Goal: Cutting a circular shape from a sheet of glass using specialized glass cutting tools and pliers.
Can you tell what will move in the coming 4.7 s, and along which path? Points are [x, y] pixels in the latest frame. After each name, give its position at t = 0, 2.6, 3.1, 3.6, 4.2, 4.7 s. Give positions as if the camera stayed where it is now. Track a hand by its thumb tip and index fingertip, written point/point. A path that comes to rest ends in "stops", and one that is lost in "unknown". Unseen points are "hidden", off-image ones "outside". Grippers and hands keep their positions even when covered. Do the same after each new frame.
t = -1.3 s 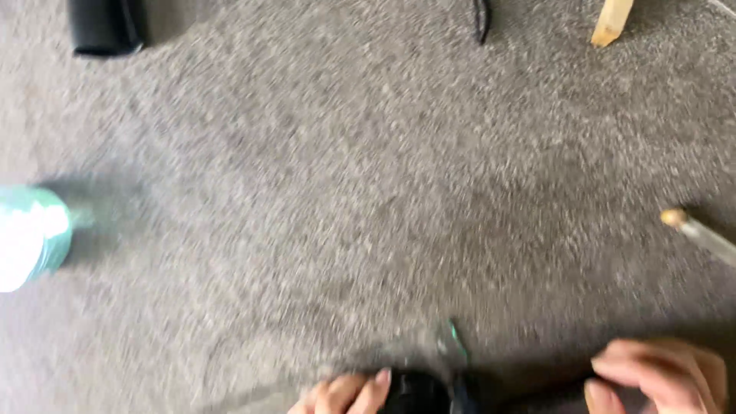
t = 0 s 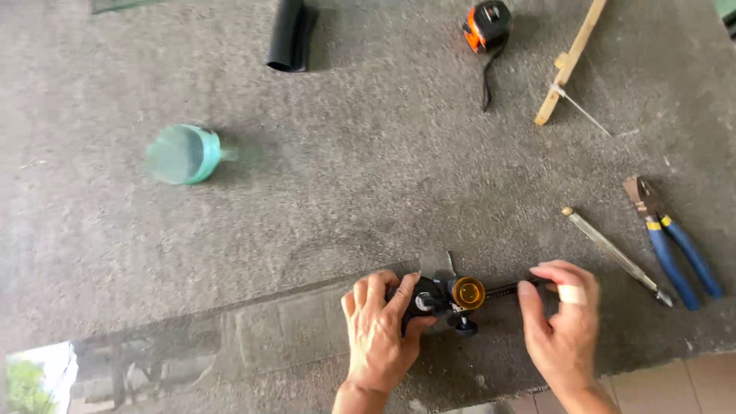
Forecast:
black circle glass cutter with amber knob: [454, 298] hidden [435, 330] [430, 336] [350, 367] [409, 307]

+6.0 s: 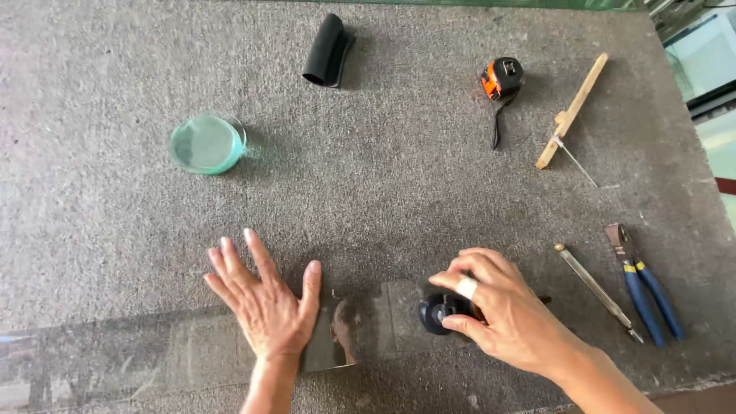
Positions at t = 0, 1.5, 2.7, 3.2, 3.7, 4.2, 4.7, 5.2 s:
black circle glass cutter with amber knob: [449, 313] [358, 195] [362, 204] stops
pen-style glass cutter with brass end: [598, 292] [565, 285] [593, 395] [501, 412] [524, 406] [499, 356] [473, 345] [465, 342]
left hand: [314, 263]/[243, 232] [363, 226]/[345, 211] [313, 261]/[265, 230] [317, 263]/[271, 230] [311, 257]/[266, 231] [301, 257]/[252, 230] stops
right hand: [446, 319]/[435, 273] [583, 304]/[596, 301] [541, 379]/[536, 366] [499, 404]/[504, 399] [525, 399]/[526, 393] [464, 330]/[459, 318] [437, 321]/[439, 319] [430, 313]/[432, 312]

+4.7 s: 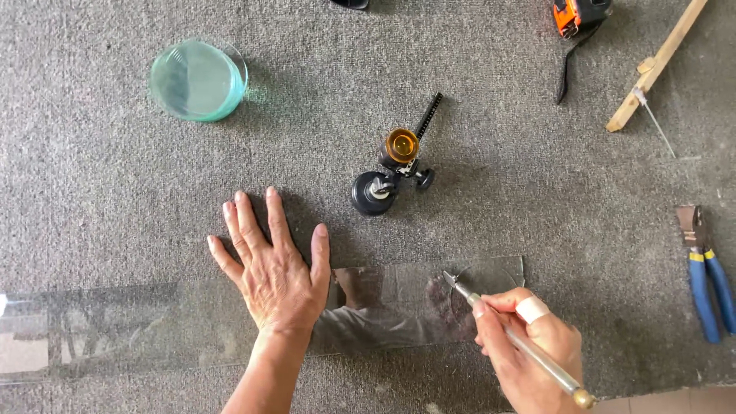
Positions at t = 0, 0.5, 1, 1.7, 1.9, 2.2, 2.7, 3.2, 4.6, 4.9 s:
pen-style glass cutter with brass end: [519, 338] [509, 336] [495, 341] [502, 400] outside [628, 377] [547, 343] [604, 354] [547, 388] [630, 273]
long clear glass strip: [247, 320] [247, 320] [247, 320] [247, 320] [247, 320] [247, 320] [270, 308] [271, 293] [304, 284] [304, 284]
round clear glass piece: hidden hidden hidden hidden hidden hidden hidden hidden [520, 351] [492, 323]
left hand: [322, 230]/[267, 192] [322, 232]/[269, 193] [321, 232]/[267, 193] [322, 234]/[265, 196] [317, 241]/[256, 203] [343, 342]/[351, 343] [367, 326]/[371, 334] [375, 307]/[387, 304] [491, 338]/[492, 336] [481, 328]/[479, 327]
right hand: [480, 310]/[482, 307] [474, 301]/[476, 300] [467, 303]/[472, 315] [478, 359]/[492, 370] [480, 386]/[490, 392] [571, 363]/[556, 350] [522, 318]/[518, 319] [561, 345]/[560, 354] [527, 400]/[532, 406] [616, 297]/[628, 264]

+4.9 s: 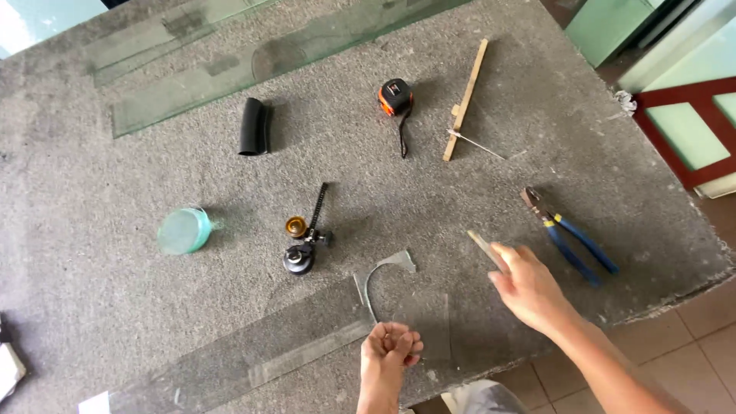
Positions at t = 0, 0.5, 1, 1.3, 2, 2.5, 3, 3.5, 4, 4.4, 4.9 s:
blue-handled pliers: [563, 232] [556, 229] outside outside outside outside outside [537, 405] outside outside outside
round clear glass piece: [416, 325] [422, 332] [450, 339] [452, 337] [456, 337] [455, 341] [484, 339] [481, 338] [471, 346] [473, 348] [474, 342]
left hand: [407, 332]/[407, 332] [411, 334]/[411, 337] [441, 343]/[413, 317] [444, 342]/[412, 322] [446, 346]/[411, 327] [452, 358]/[421, 323] [475, 346]/[469, 309] [470, 347]/[464, 306] [474, 339]/[447, 296] [478, 343]/[451, 295] [478, 344]/[453, 310]
right hand: [492, 275]/[497, 246] [565, 267]/[585, 254] outside outside outside outside outside outside outside outside outside

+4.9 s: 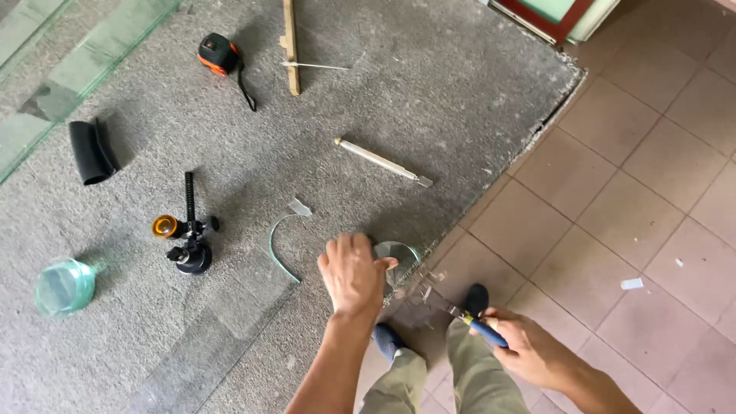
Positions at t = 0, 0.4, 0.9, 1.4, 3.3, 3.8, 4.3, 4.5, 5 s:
blue-handled pliers: [469, 320] [467, 300] [465, 297] [465, 303] [478, 159] [457, 153] [424, 145] stops
round clear glass piece: [393, 265] [397, 268] [396, 268] [397, 266] [369, 268] [56, 311] [50, 277] [63, 278] [64, 289]
left hand: [396, 265]/[364, 245] [401, 265]/[372, 230] [403, 266]/[370, 226] [402, 263]/[368, 227] [363, 264]/[349, 258] [62, 316]/[53, 315] [100, 278]/[26, 255] [102, 282]/[51, 262] [98, 354]/[43, 369]
right hand: [497, 346]/[477, 327] [501, 319]/[495, 318] [496, 317]/[493, 315] [499, 326]/[488, 315] [486, 190]/[495, 178] unknown

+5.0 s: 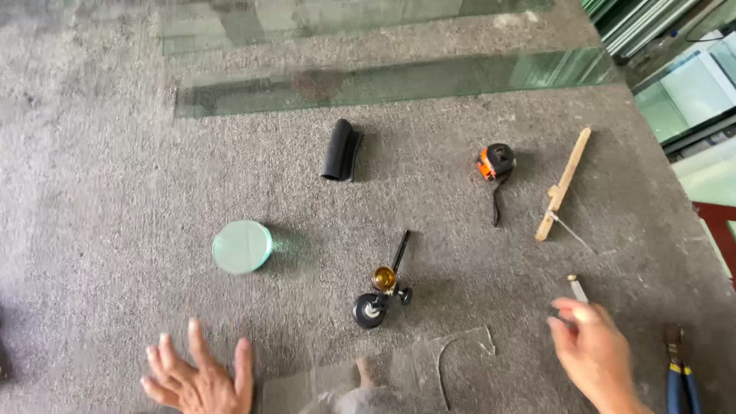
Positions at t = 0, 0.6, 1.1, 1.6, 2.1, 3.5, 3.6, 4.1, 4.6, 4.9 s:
black circle glass cutter with amber knob: [383, 289] [382, 279] [485, 384] outside outside outside outside [516, 413] outside outside
left hand: [240, 339]/[186, 320] [311, 347]/[264, 319] outside/[431, 355] outside/[483, 406] outside/[454, 391] [457, 412]/[459, 393] outside/[461, 382] outside/[483, 379] outside/[489, 386] outside/[487, 390]
right hand: [553, 321]/[560, 304] [390, 241]/[403, 252] [522, 346]/[516, 354] outside outside outside outside/[585, 405] [578, 397]/[581, 386] [577, 401]/[584, 393] outside

